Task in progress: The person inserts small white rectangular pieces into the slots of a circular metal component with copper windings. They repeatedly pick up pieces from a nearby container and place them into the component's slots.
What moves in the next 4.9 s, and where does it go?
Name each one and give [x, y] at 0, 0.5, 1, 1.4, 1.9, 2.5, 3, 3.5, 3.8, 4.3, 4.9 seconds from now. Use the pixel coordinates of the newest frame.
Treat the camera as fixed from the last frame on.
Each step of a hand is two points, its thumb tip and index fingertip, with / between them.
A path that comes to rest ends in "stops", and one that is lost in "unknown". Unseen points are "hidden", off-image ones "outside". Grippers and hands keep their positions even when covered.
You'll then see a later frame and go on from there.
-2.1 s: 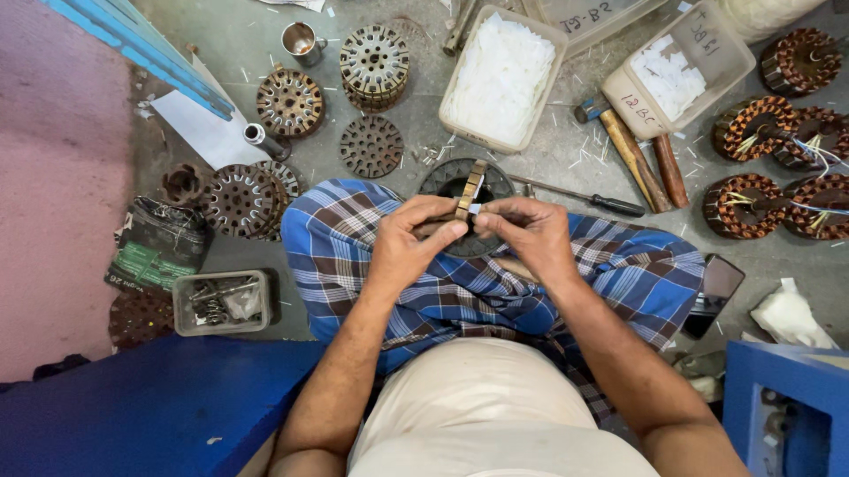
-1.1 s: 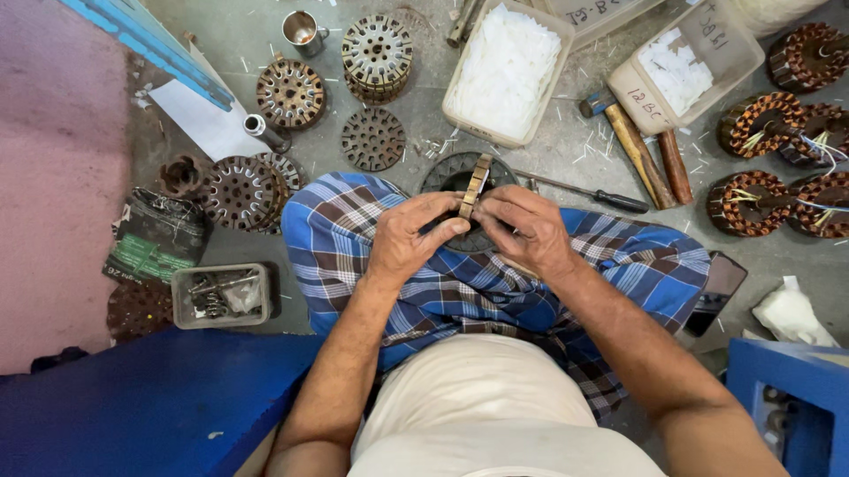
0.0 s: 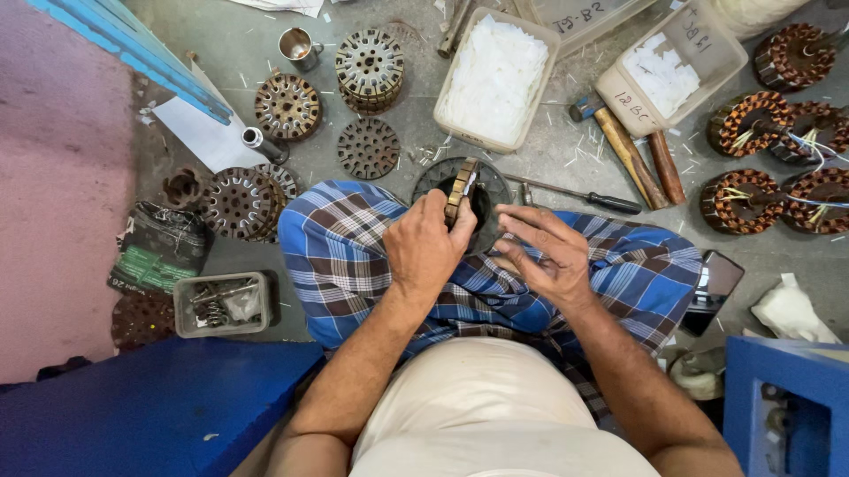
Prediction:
brown slotted metal stator core: [460, 193] [455, 191] [457, 194] [454, 197] [466, 189] [462, 167] [466, 160] stops
black plastic spool stand: [462, 205] [462, 205] [462, 205] [462, 205] [462, 205] [465, 172] stops
left hand: [467, 203]/[446, 215] [460, 220]/[445, 207] [469, 226]/[446, 201] [456, 226]/[440, 212] [469, 215]/[457, 202] [475, 207]/[448, 182] [460, 218]/[459, 213] [441, 212]/[421, 201] [438, 207]/[407, 176] [432, 200]/[404, 162] [483, 232]/[485, 221]
right hand: [493, 250]/[500, 220] [515, 134]/[515, 113] [499, 129]/[495, 120] [509, 104]/[508, 87] [509, 155]/[515, 150] [512, 165]/[512, 153] [520, 177]/[520, 166] [503, 118]/[504, 98] [507, 112]/[498, 109] [515, 105]/[510, 87] [498, 234]/[498, 216]

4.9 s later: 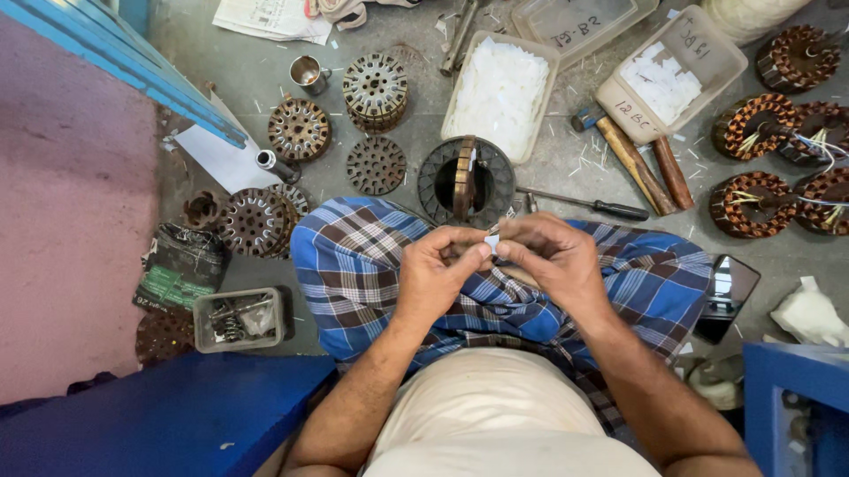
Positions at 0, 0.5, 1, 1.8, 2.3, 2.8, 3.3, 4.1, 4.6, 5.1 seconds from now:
brown slotted metal stator core: [464, 180] [464, 180] [465, 177] [463, 174] [463, 172] [463, 174] [466, 177] [465, 179] [470, 176] [497, 167]
small white insulation piece: [491, 242] [487, 259] [478, 187] [470, 181] [469, 179] [472, 179] [472, 186] hidden hidden hidden
left hand: [486, 247]/[488, 236] [485, 256]/[480, 256] [471, 212]/[449, 183] [464, 201]/[453, 175] [464, 200]/[455, 176] [466, 203]/[455, 180] [468, 212]/[456, 186] [468, 215]/[451, 182] [454, 199]/[455, 180] [490, 203]/[495, 169]
right hand: [501, 248]/[500, 230] [494, 262]/[493, 254] [489, 194]/[490, 180] [476, 188]/[477, 172] [475, 188]/[474, 171] [480, 193]/[478, 161] [477, 188]/[477, 181] [476, 200]/[476, 185] [458, 220]/[476, 170] [525, 188]/[530, 159]

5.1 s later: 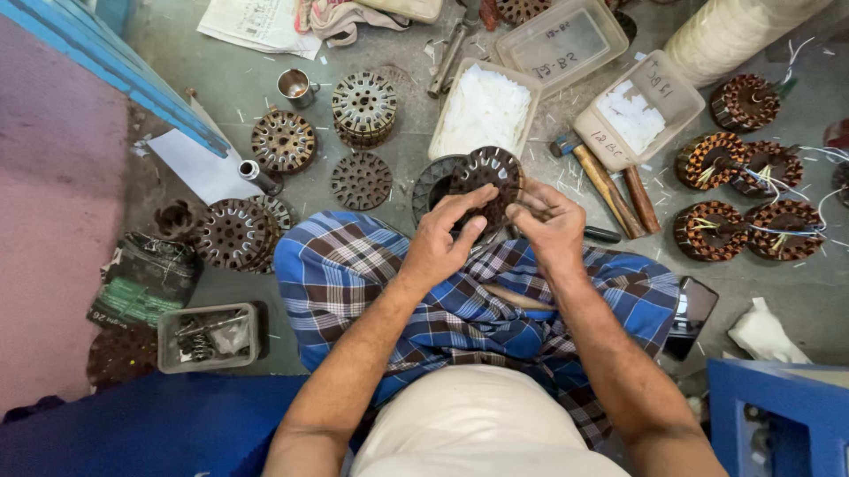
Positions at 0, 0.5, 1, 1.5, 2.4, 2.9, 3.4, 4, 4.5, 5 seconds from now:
brown slotted metal stator core: [487, 187] [492, 214] [479, 237] [465, 279] [472, 251] [473, 249] [466, 236] [465, 237] [471, 221] [481, 222]
left hand: [483, 221]/[488, 188] [444, 205]/[444, 189] [439, 244]/[438, 212] [437, 292]/[438, 263] [428, 232]/[443, 239] [436, 234]/[450, 237] [431, 234]/[442, 225] [428, 236]/[437, 224] [431, 236]/[439, 216] [462, 250]/[446, 204]
right hand: [513, 208]/[517, 180] [540, 237]/[540, 203] [528, 251]/[534, 228] [506, 298]/[509, 271] [514, 261]/[511, 237] [520, 253]/[512, 233] [491, 280]/[497, 257] [480, 284]/[488, 271] [498, 271]/[509, 272] [497, 278]/[502, 249]

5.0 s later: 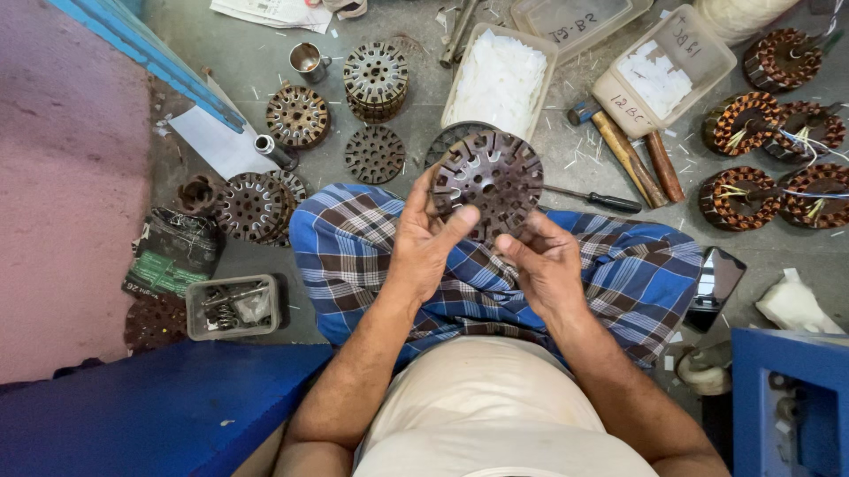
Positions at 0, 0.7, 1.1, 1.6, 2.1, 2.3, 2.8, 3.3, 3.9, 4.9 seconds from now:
brown slotted metal stator core: [487, 184] [494, 183] [500, 185] [495, 186] [495, 191] [501, 183] [479, 162] [476, 172] [468, 162] [468, 163]
left hand: [466, 211]/[451, 165] [484, 220]/[457, 163] [489, 224]/[464, 167] [482, 217]/[460, 170] [481, 218]/[463, 175] [486, 214]/[465, 173] [439, 198]/[418, 154] [471, 193]/[457, 172] [479, 189]/[469, 181] [482, 159]/[464, 150]
right hand: [503, 242]/[508, 213] [514, 236]/[517, 211] [511, 229]/[512, 216] [521, 238]/[520, 221] [525, 224]/[521, 211] [521, 208]/[522, 193] [476, 184]/[492, 167] [470, 216]/[485, 189] [512, 119]/[513, 104] [500, 123]/[499, 112]

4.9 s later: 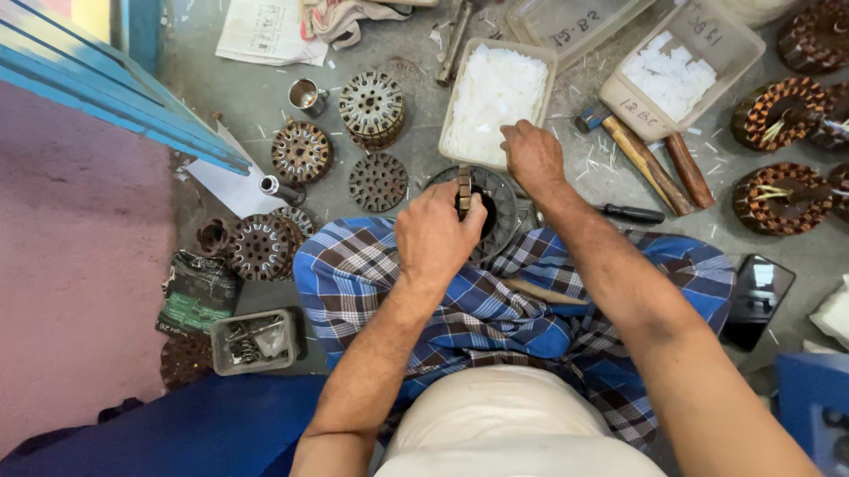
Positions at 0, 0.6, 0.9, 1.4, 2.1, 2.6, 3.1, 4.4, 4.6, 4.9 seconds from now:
brown slotted metal stator core: [464, 201] [455, 209] [451, 210] [459, 208] [459, 208] [459, 208] [446, 213] [454, 209] stops
small white insulation piece: hidden hidden hidden [489, 249] [495, 271] [487, 255] [505, 239] [482, 220] [469, 207] [467, 209]
left hand: [478, 197]/[459, 188] [467, 224]/[447, 207] [461, 217]/[445, 202] [475, 249]/[468, 237] [490, 275]/[491, 266] [475, 252]/[466, 241] [435, 225]/[430, 201] [444, 237]/[432, 210] [452, 236]/[443, 208] [454, 238]/[446, 208]
right hand: [505, 146]/[504, 134] [513, 147]/[511, 138] [516, 170]/[518, 160] [506, 257]/[500, 242] [503, 271]/[508, 266] [493, 270]/[495, 246] [511, 252]/[514, 237] [491, 232]/[491, 219] [475, 211]/[476, 202] [476, 211]/[477, 202]

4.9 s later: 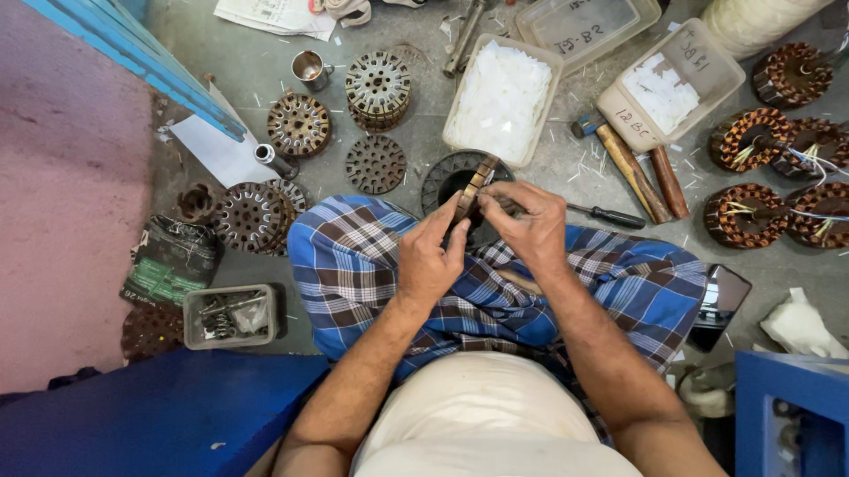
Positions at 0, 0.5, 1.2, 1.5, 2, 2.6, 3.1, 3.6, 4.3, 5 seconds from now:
left hand: [465, 223]/[460, 192] [465, 219]/[459, 190] [466, 219]/[461, 191] [460, 205]/[458, 187] [464, 203]/[465, 185] [465, 203]/[463, 184] [463, 209]/[460, 186] [462, 212]/[459, 189] [476, 217]/[464, 192] [471, 213]/[461, 184]
right hand: [486, 198]/[488, 189] [486, 200]/[487, 189] [486, 195]/[490, 187] [494, 203]/[495, 194] [487, 193]/[487, 185] [482, 195]/[482, 188] [477, 201]/[480, 194] [479, 204]/[483, 191] [477, 221]/[484, 189] [501, 143]/[503, 122]

